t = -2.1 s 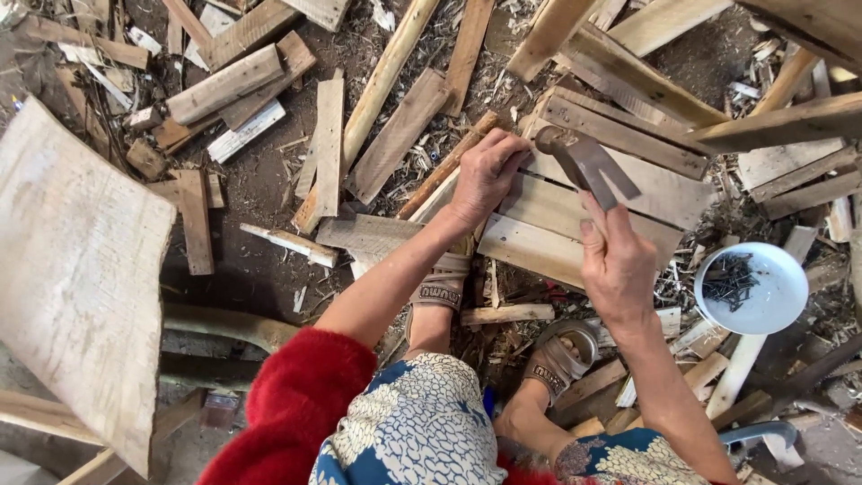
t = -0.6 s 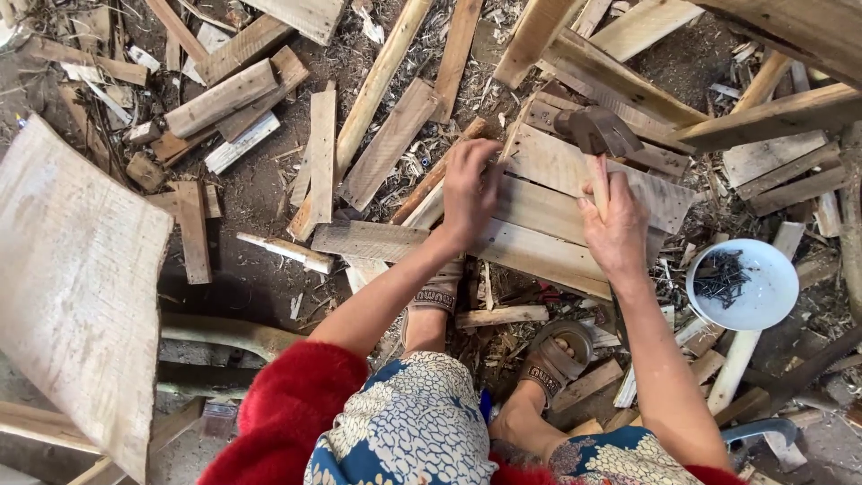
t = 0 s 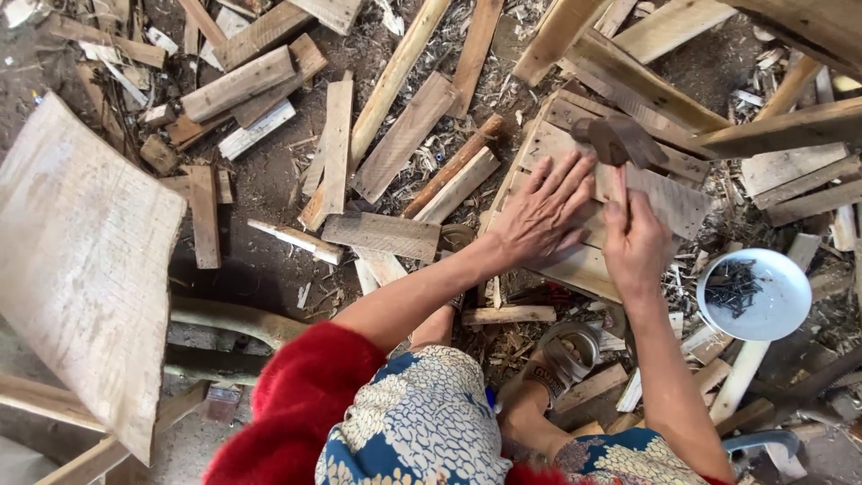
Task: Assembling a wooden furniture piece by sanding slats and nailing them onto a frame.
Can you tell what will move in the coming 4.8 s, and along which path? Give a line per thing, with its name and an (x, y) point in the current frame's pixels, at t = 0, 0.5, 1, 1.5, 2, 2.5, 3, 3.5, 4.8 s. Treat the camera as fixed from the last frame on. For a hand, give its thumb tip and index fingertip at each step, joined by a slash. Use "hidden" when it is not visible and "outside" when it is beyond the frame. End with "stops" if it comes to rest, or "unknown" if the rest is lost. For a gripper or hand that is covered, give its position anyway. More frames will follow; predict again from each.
claw hammer with black and orange grip: (618, 195) (613, 207) (586, 206) (592, 198) (610, 202) (631, 234) (614, 239) (591, 217) (654, 204)
left hand: (586, 238)/(593, 177) (598, 250)/(601, 201) (603, 265)/(593, 201) (597, 262)/(581, 206) (601, 259)/(604, 187) (608, 248)/(614, 182) (608, 232)/(598, 212) (614, 242)/(642, 189) (543, 150)/(530, 151)
right hand: (608, 201)/(608, 207) (615, 213)/(599, 212) (588, 210)/(571, 206) (592, 203)/(582, 229) (610, 203)/(589, 230) (632, 236)/(609, 251) (617, 242)/(605, 257) (596, 215)/(581, 238) (663, 193)/(634, 188)

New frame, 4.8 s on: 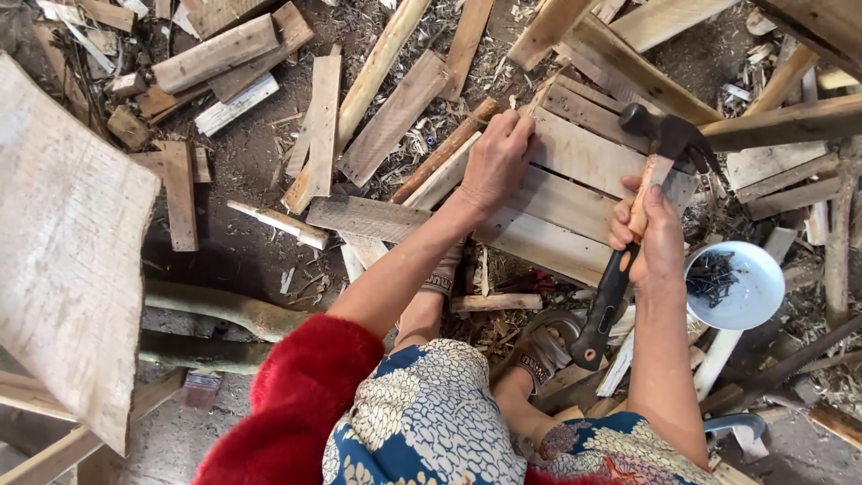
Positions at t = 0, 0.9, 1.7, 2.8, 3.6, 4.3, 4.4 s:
claw hammer with black and orange grip: (646, 195) (653, 192) (607, 189) (619, 183) (591, 192) (595, 194) (606, 200)
wide pale wooden slat: (609, 164) (611, 167) (629, 173) (621, 165) (629, 167) stops
right hand: (656, 185)/(627, 179) (656, 186)/(630, 184) (609, 196)/(604, 182) (612, 184)/(608, 184) (594, 200)/(589, 192) (586, 200)/(580, 179) (585, 211)/(590, 192)

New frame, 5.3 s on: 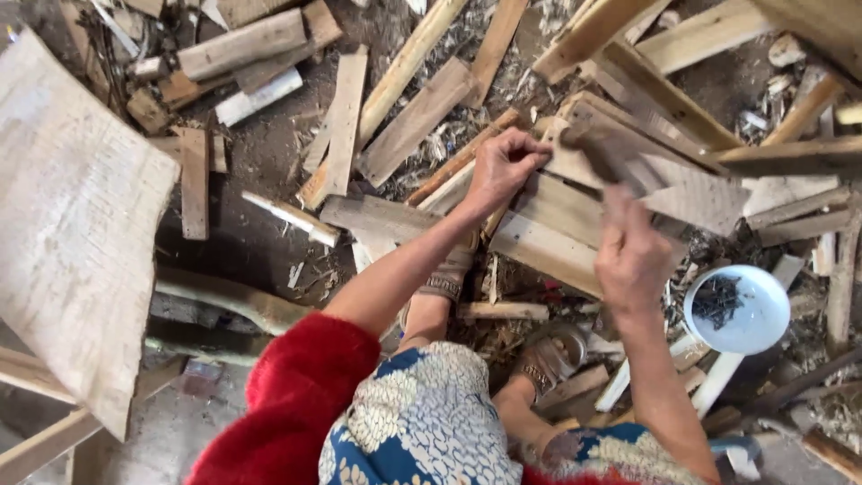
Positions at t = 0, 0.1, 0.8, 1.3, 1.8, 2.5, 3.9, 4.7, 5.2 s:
claw hammer with black and orange grip: (621, 199) (642, 204) (662, 209) (697, 204) (651, 204) (675, 209) (605, 223) (617, 217) (621, 227)
wide pale wooden slat: (649, 178) (642, 177) (629, 177) (621, 177) (617, 175) (615, 178) stops
left hand: (548, 159)/(548, 150) (541, 158)/(548, 148) (520, 162)/(536, 145) (534, 169)/(539, 145) (514, 164)/(526, 139) (634, 217)/(643, 158) (613, 235)/(606, 197) (617, 225)/(596, 199) (619, 226)/(626, 171)
right hand: (617, 205)/(605, 205) (633, 210)/(632, 211) (655, 207)/(646, 210) (686, 201)/(696, 196) (653, 214)/(664, 212) (649, 215)/(681, 189) (605, 217)/(598, 206) (614, 229)/(610, 205) (612, 236)/(612, 216)

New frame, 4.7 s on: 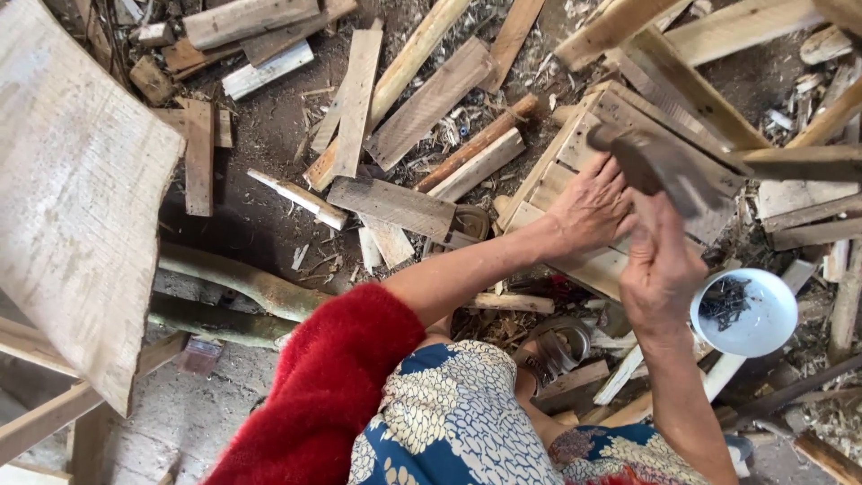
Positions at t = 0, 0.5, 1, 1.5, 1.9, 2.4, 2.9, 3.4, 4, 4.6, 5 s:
claw hammer with black and orange grip: (651, 216) (658, 227) (650, 230) (632, 217) (666, 243) (654, 234) (640, 228) (626, 208) (631, 217) (657, 229) (676, 237)
left hand: (646, 223)/(625, 195) (646, 224)/(657, 167) (647, 220)/(647, 177) (646, 215)/(664, 159) (653, 231)/(651, 176) (657, 220)/(659, 165) (644, 228)/(643, 189) (636, 212)/(658, 163) (648, 225)/(633, 188) (637, 224)/(639, 179) (639, 216)/(656, 169)
right hand: (648, 228)/(644, 203) (647, 236)/(647, 215) (639, 239)/(638, 229) (621, 212)/(608, 169) (640, 251)/(664, 231) (653, 229)/(645, 218) (640, 227)/(633, 217) (638, 230)/(652, 204) (632, 226)/(627, 214) (638, 225)/(642, 224) (677, 221)/(660, 225)

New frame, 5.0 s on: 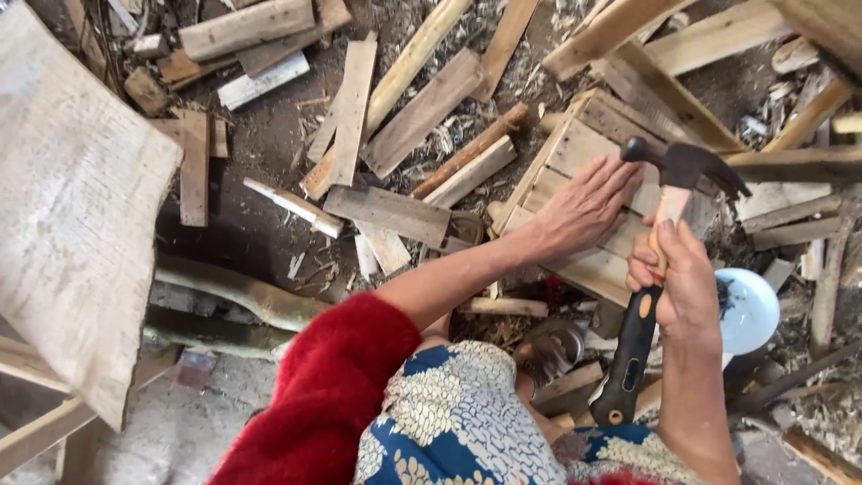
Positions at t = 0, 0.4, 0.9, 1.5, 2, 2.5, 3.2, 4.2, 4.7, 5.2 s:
claw hammer with black and orange grip: (663, 236) (654, 230) (652, 231) (613, 226) (638, 227) (617, 208) (654, 239) (667, 242) (662, 240) (607, 225)
left hand: (627, 217)/(641, 173) (568, 162)/(553, 145) (594, 190)/(600, 177) (586, 251)/(604, 204) (614, 255)/(627, 200) (594, 260)/(605, 209) (612, 249)/(626, 195) (565, 155)/(554, 151) (564, 150)/(559, 149) (567, 203)/(564, 139)
right hand: (663, 221)/(647, 225) (656, 221)/(644, 221) (654, 225)/(640, 226) (608, 217)/(603, 219) (630, 222)/(629, 230) (634, 229)/(656, 211) (648, 230)/(643, 239) (663, 231)/(654, 238) (657, 233)/(647, 239) (599, 219)/(594, 224)

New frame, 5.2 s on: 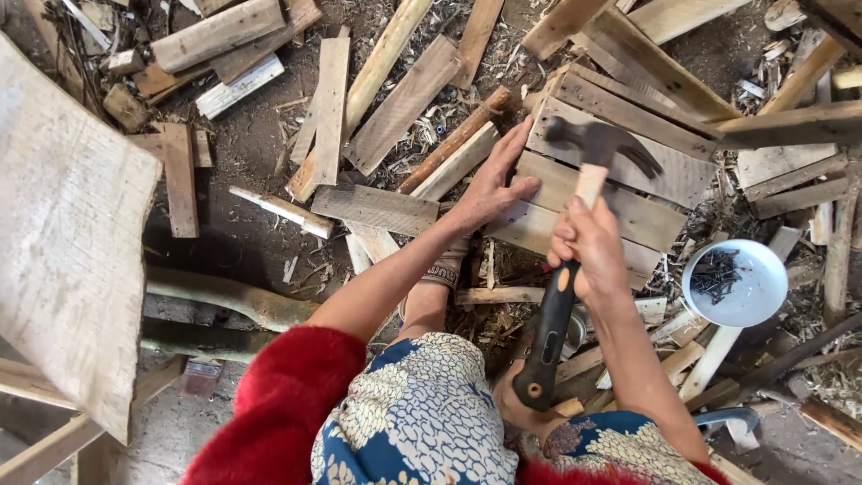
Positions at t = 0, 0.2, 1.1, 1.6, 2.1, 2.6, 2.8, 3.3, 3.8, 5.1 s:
claw hammer with black and orange grip: (583, 205) (567, 209) (592, 228) (558, 209) (601, 213) (591, 180) (620, 205) (645, 201) (643, 220) (684, 276)
wide pale wooden slat: (621, 152) (615, 151) (612, 154) (616, 152) (622, 156) (634, 156) (624, 159) (612, 153) (614, 153) (606, 194)
left hand: (543, 184)/(534, 118) (538, 182)/(529, 120) (533, 185)/(528, 123) (533, 183)/(527, 121) (539, 192)/(535, 124) (538, 193)/(534, 124) (539, 193)/(535, 124) (539, 151)/(526, 121) (537, 139)/(531, 116) (518, 137)/(526, 119)
right hand: (574, 199)/(571, 205) (556, 207)/(553, 210) (581, 223)/(579, 223) (544, 203)/(543, 203) (587, 215)/(587, 214) (575, 198)/(585, 187) (596, 211)/(614, 183) (627, 197)/(637, 184) (629, 220)/(630, 226) (671, 276)/(682, 264)

